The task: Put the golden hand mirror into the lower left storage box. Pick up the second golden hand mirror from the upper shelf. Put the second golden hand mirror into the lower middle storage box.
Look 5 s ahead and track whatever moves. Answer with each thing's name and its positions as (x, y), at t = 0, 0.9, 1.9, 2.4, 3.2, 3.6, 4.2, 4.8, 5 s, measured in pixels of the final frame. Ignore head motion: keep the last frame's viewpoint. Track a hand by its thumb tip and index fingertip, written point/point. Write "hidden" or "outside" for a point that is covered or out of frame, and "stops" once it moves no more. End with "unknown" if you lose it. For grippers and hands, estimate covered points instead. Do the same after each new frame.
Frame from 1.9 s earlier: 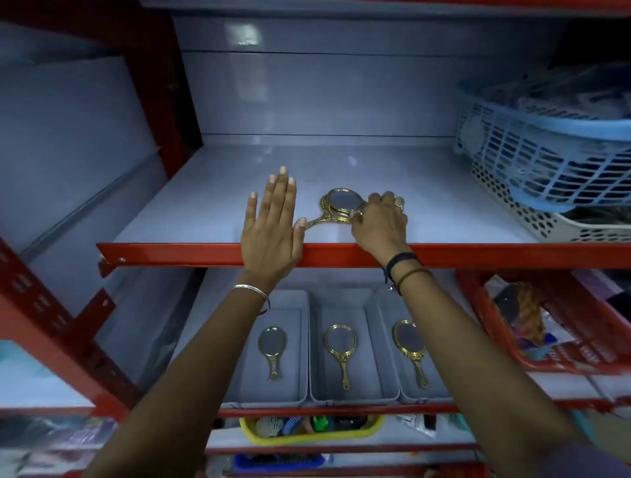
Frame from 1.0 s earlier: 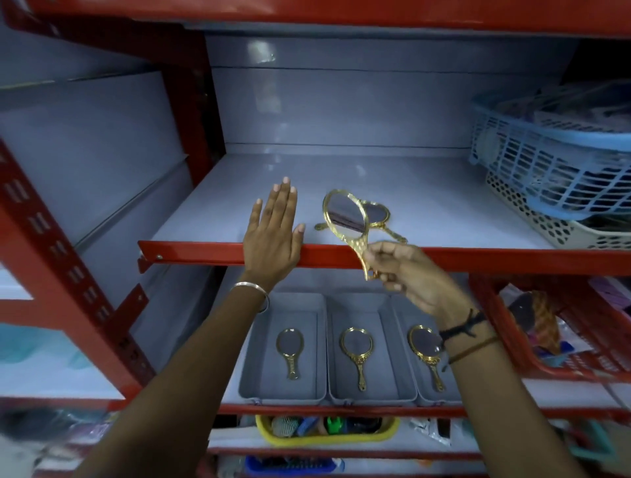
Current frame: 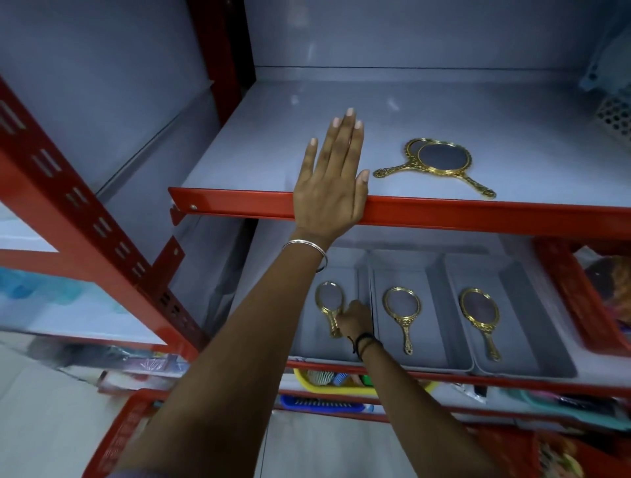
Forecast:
round golden hand mirror: (411, 157) (394, 168) (456, 156) (485, 251) (402, 309) stops
large oval golden hand mirror: (451, 162) (451, 162) (451, 162) (451, 162) (451, 162) (451, 162) (445, 160) (547, 146) (572, 241)
left hand: (361, 166)/(349, 120) (357, 172)/(349, 127) (357, 172)/(347, 125) (387, 167)/(373, 122) (382, 167)/(370, 125) (381, 168)/(372, 125) (382, 169)/(372, 129) (440, 177)/(427, 134) (469, 172)/(448, 132)
right hand: (341, 315)/(340, 325) (392, 147)/(403, 153) (462, 169)/(466, 160) (493, 295)/(502, 299) (401, 330)/(412, 333) (450, 268)/(457, 281) (485, 172)/(481, 165) (560, 192)/(570, 203) (596, 291)/(602, 294)

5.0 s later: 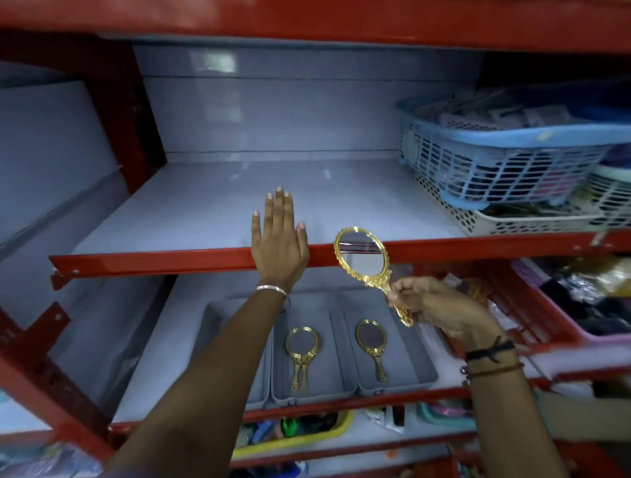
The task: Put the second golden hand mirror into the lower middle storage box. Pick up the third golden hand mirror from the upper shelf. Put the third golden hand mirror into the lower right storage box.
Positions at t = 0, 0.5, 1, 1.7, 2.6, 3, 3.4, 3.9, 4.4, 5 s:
large oval golden hand mirror: (368, 264) (374, 331) (374, 337) (375, 334) (375, 342) stops
left hand: (298, 223)/(284, 196) (311, 225)/(299, 196) (313, 226)/(301, 196) (373, 346)/(369, 333) (376, 360)/(376, 362) (375, 358)/(374, 361) (377, 361)/(376, 363) (368, 346)/(363, 343) (364, 342)/(364, 341) (365, 341)/(365, 343)
right hand: (384, 297)/(385, 299) (379, 350)/(385, 351) (378, 360)/(385, 363) (387, 356)/(385, 361) (385, 361)/(384, 361) (384, 361)/(382, 361) (387, 360)/(381, 361) (395, 347)/(388, 344) (394, 342)/(386, 332) (389, 347)/(384, 333)

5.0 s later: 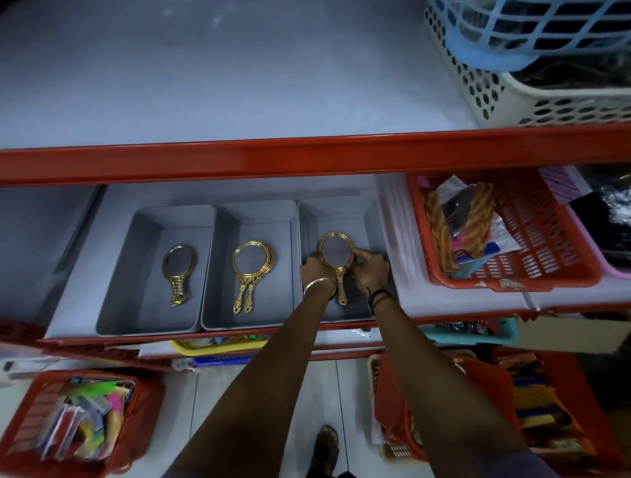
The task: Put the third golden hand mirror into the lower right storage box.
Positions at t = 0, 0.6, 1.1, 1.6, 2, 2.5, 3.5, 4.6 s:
left hand: (322, 263)/(325, 263) (236, 249)/(241, 247) (243, 293)/(241, 289) (242, 288)/(241, 287) (243, 282)/(246, 287) (243, 285)/(246, 287) (159, 285)/(163, 289) (166, 288)/(172, 289)
right hand: (352, 270)/(350, 253) (291, 256)/(295, 247) (261, 291)/(255, 297) (261, 294)/(256, 291) (261, 292)/(256, 291) (262, 291)/(257, 290) (181, 281)/(174, 295) (179, 293)/(179, 294)

